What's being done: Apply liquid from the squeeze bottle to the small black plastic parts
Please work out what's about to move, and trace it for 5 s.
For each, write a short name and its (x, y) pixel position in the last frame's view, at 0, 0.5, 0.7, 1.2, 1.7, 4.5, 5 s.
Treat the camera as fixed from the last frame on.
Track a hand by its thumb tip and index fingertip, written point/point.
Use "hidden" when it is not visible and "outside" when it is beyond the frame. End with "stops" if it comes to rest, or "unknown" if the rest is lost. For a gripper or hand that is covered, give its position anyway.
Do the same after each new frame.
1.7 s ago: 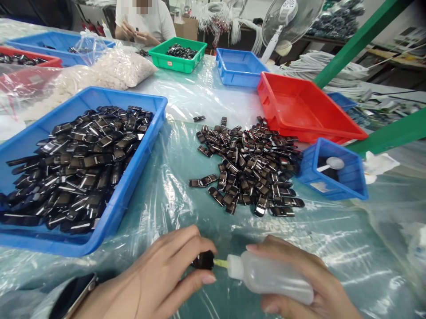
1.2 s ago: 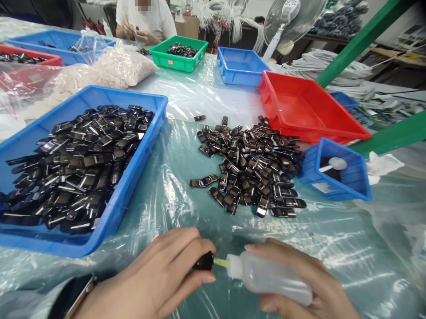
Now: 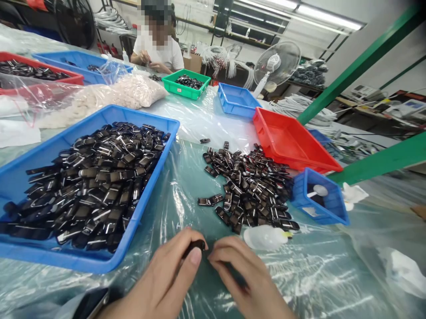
small glossy black plastic part: (196, 247) (215, 282) (219, 292) hidden hidden hidden hidden
small glossy black plastic part: (204, 202) (204, 202) (204, 202) (204, 202) (210, 213) (212, 269) (213, 269)
left hand: (202, 246)/(208, 260) (220, 294)/(221, 277) (226, 307)/(225, 280) (182, 206)/(184, 181) (198, 225)/(214, 209) (226, 280)/(220, 261) (229, 281)/(221, 265)
right hand: (218, 257)/(208, 264) (224, 287)/(229, 280) (227, 304)/(217, 280) (299, 259)/(334, 246) (257, 242)/(257, 230) unknown

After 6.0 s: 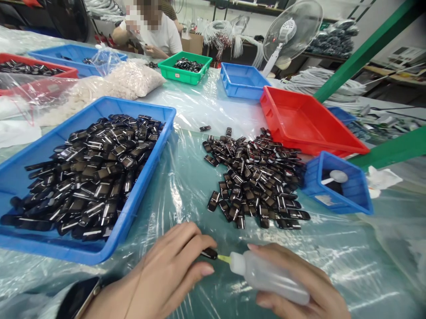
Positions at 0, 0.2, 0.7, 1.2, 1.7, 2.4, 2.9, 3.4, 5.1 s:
translucent squeeze bottle with yellow nozzle: (268, 276) (269, 274) (271, 274) (271, 272) (272, 241) (263, 237) (263, 237) (263, 237) (259, 235)
small glossy black plastic part: (208, 253) (208, 252) (211, 253) (211, 251) (188, 214) (178, 215) (192, 233) (201, 247) hidden
left hand: (211, 262)/(217, 251) (207, 258)/(220, 242) (205, 259)/(223, 229) (203, 257)/(222, 232) (188, 218)/(199, 203) (180, 220)/(189, 204) (191, 241)/(204, 222) (197, 253)/(214, 235) (193, 217)/(219, 203)
right hand: (253, 290)/(248, 251) (255, 285)/(251, 251) (255, 287)/(251, 252) (254, 283)/(252, 249) (265, 249)/(262, 223) (201, 252)/(190, 247) (215, 246)/(205, 252) (220, 256)/(216, 249) (270, 240)/(275, 211)

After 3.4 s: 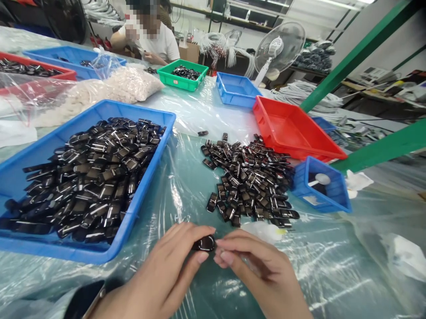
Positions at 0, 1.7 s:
left hand: (200, 250)/(216, 232) (194, 217)/(218, 204)
right hand: (221, 252)/(219, 245) (265, 237)/(269, 210)

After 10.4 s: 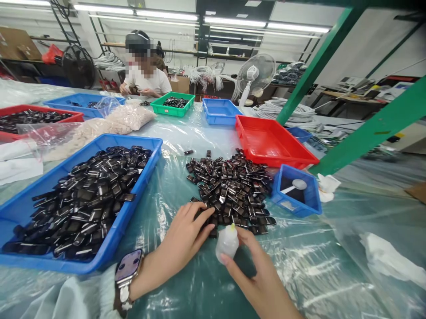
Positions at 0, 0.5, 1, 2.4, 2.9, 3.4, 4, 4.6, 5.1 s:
translucent squeeze bottle with yellow nozzle: (227, 245) (228, 248) (226, 252) (235, 264) (232, 268) (228, 274) stops
small glossy black plastic part: (211, 223) (201, 229) (194, 239) (174, 264) (181, 255) (185, 266) stops
left hand: (211, 222)/(215, 209) (202, 226)/(205, 224) (195, 242)/(195, 236) (188, 257)/(172, 276) (180, 262)/(191, 251) (185, 274)/(195, 261) (183, 278)/(192, 263) (183, 275)/(192, 263) (186, 267)/(194, 261)
right hand: (225, 251)/(225, 232) (226, 254)/(226, 234) (224, 259)/(224, 237) (234, 271)/(231, 238) unknown

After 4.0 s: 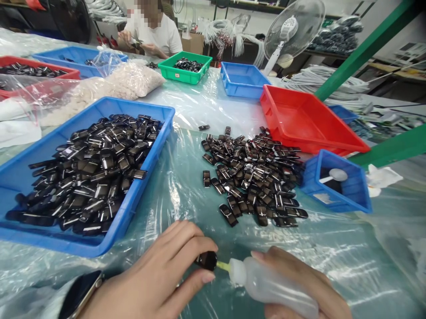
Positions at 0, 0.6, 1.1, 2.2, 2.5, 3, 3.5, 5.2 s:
translucent squeeze bottle with yellow nozzle: (272, 286) (270, 283) (268, 282) (270, 280) (268, 279) (270, 256) (267, 233) (267, 233)
small glossy black plastic part: (206, 261) (205, 258) (204, 255) (206, 258) (205, 256) (193, 231) (188, 224) hidden
left hand: (206, 273)/(218, 258) (205, 268)/(217, 257) (208, 258)/(216, 253) (204, 266)/(219, 245) (205, 265)/(220, 244) (197, 238)/(207, 223) (190, 225)/(201, 226) (118, 192)/(76, 140)
right hand: (263, 302)/(257, 257) (264, 297)/(255, 257) (260, 294)/(251, 254) (266, 295)/(251, 258) (263, 288)/(250, 252) (261, 262)/(254, 233) (268, 255)/(277, 251) (272, 307)/(251, 280)

